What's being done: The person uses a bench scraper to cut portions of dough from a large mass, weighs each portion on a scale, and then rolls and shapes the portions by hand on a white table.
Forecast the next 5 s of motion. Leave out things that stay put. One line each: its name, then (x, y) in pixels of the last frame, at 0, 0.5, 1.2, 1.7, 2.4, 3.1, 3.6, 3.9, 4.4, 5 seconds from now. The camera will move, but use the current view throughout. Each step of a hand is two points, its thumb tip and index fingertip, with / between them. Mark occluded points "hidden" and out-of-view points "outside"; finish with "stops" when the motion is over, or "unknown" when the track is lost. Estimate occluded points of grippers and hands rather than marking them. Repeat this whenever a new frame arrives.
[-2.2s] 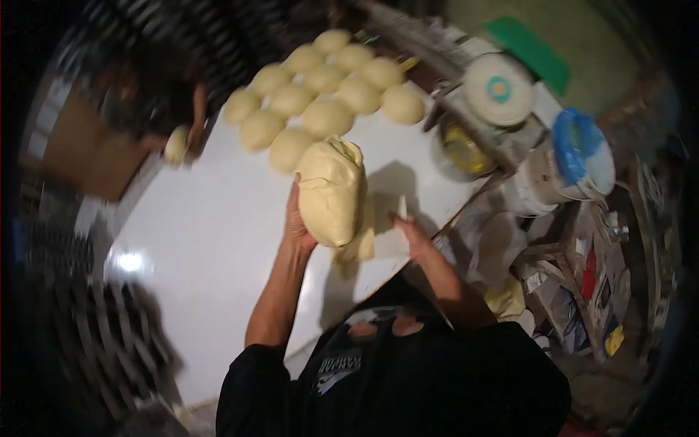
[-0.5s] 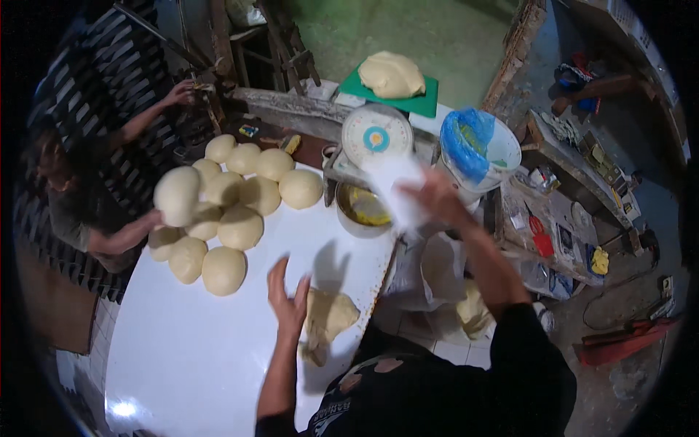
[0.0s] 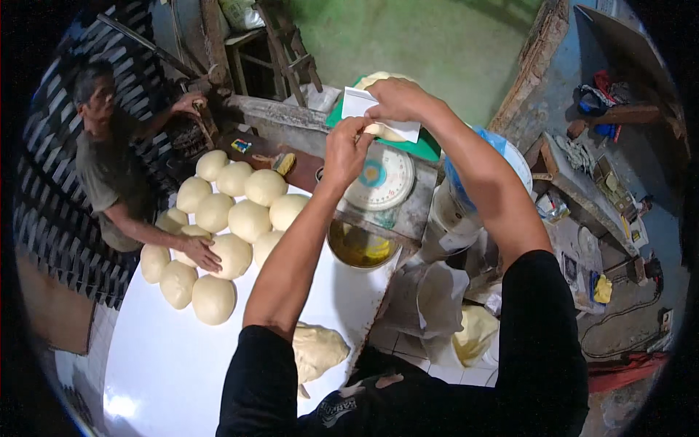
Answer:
white plastic bench scraper: (378, 115) (347, 224) (314, 350) (333, 319) (373, 100) (359, 358) (370, 300) (371, 320) (421, 242) (419, 87)
left hand: (372, 140)/(369, 126) (310, 399)/(297, 383) (300, 362)/(295, 353) (282, 305)/(276, 295) (354, 126)/(353, 118) (299, 369)/(289, 364) (352, 140)/(344, 132) (299, 315)/(297, 309) (285, 312)/(271, 285) (327, 104)/(348, 108)
right hand: (371, 118)/(374, 105) (328, 324)/(328, 320) (321, 352)/(327, 344) (334, 323)/(340, 312) (367, 97)/(378, 87) (356, 355)/(358, 343) (370, 296)/(373, 283) (370, 315)/(369, 309) (418, 243)/(422, 213) (401, 84)/(393, 83)

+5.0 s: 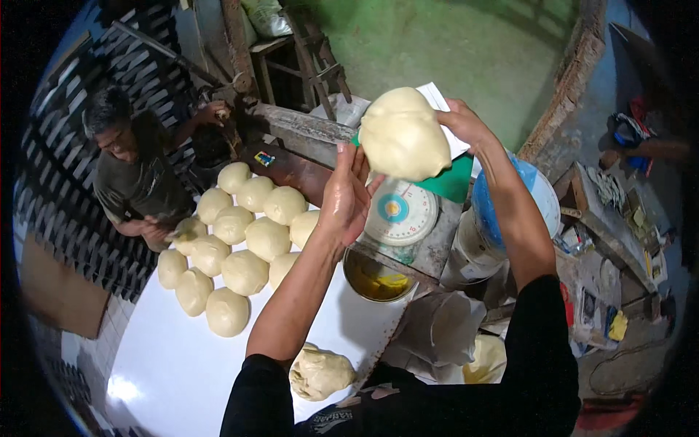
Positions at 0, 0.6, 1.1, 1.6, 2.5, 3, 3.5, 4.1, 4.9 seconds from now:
large dough portion: (403, 134) (266, 419) (269, 416) outside (204, 427) outside outside hidden (254, 420)
white plastic bench scraper: (444, 118) (356, 325) stops
left hand: (339, 143)/(365, 141) (257, 429)/(253, 428) (237, 414)/(238, 411) outside (185, 426)/(190, 412) outside outside unknown
right hand: (425, 115)/(416, 111) (342, 331)/(343, 316) (247, 412)/(242, 391) outside (199, 432)/(195, 407) outside outside unknown

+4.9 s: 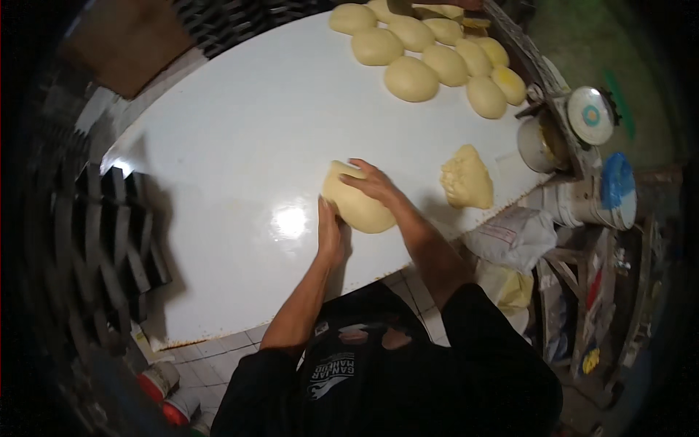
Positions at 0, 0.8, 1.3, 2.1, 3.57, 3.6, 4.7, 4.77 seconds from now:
large dough portion: (358, 199) (374, 200) (375, 211) (395, 207) (455, 106) stops
smaller dough portion: (467, 178) (467, 178) (467, 178) (467, 178) (468, 172) (467, 173) (379, 200) (373, 205)
left hand: (329, 194)/(330, 195) (303, 184)/(271, 176) (367, 196)/(358, 190) (382, 168)/(380, 164) (449, 138)/(426, 124) (443, 156)/(418, 143) (361, 176)/(347, 162) (370, 185)/(357, 177)
right hand: (343, 179)/(353, 164) (389, 174)/(396, 144) (372, 208)/(377, 190) (411, 178)/(417, 167) (461, 176)/(469, 155) (459, 179)/(468, 159) (373, 179)/(374, 158) (370, 196)/(370, 177)

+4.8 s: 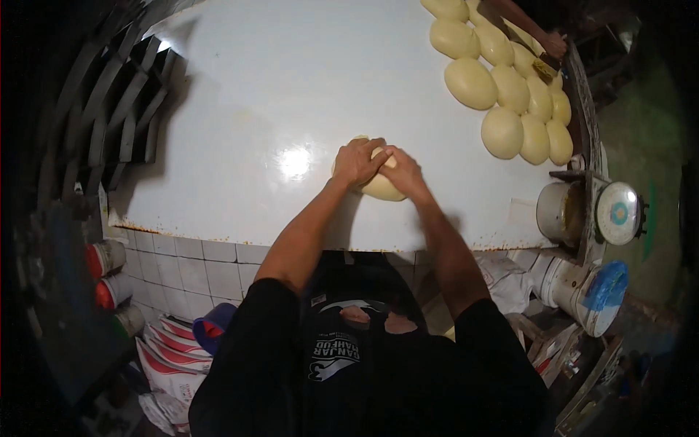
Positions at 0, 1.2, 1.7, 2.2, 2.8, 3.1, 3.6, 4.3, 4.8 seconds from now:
smaller dough portion: (377, 175) (356, 195) (341, 199) (221, 100) (191, 75) (195, 75) (187, 87) stops
left hand: (383, 156)/(375, 143) (361, 180)/(353, 173) (314, 198)/(288, 174) (241, 142)/(225, 109) (195, 111)/(192, 99) (204, 120)/(189, 103) (271, 198)/(251, 179) (326, 345)/(306, 342) (387, 360)/(389, 357)
right hand: (378, 166)/(387, 150) (365, 173)/(369, 173) (391, 149)/(392, 140) (229, 81)/(241, 40) (273, 199)/(281, 178) (304, 201)/(316, 183) (507, 191)/(523, 196) (498, 194)/(514, 179) (334, 328)/(319, 316)

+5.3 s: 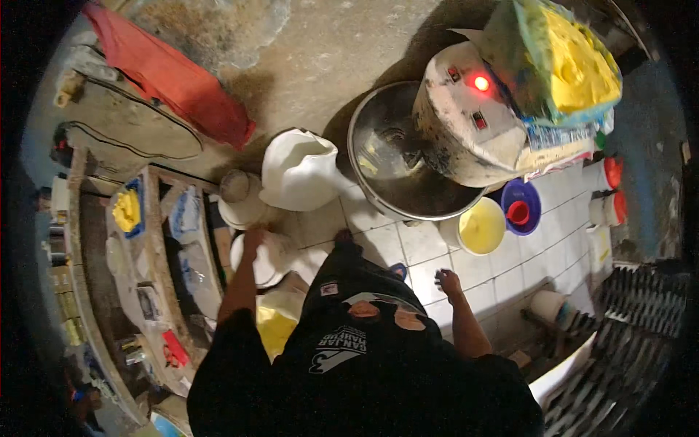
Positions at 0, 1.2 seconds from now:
white open sack: (300, 172) (322, 218)
left hand: (265, 226)/(265, 224) (348, 251)/(349, 255)
right hand: (437, 272)/(438, 271) (417, 259)/(419, 254)

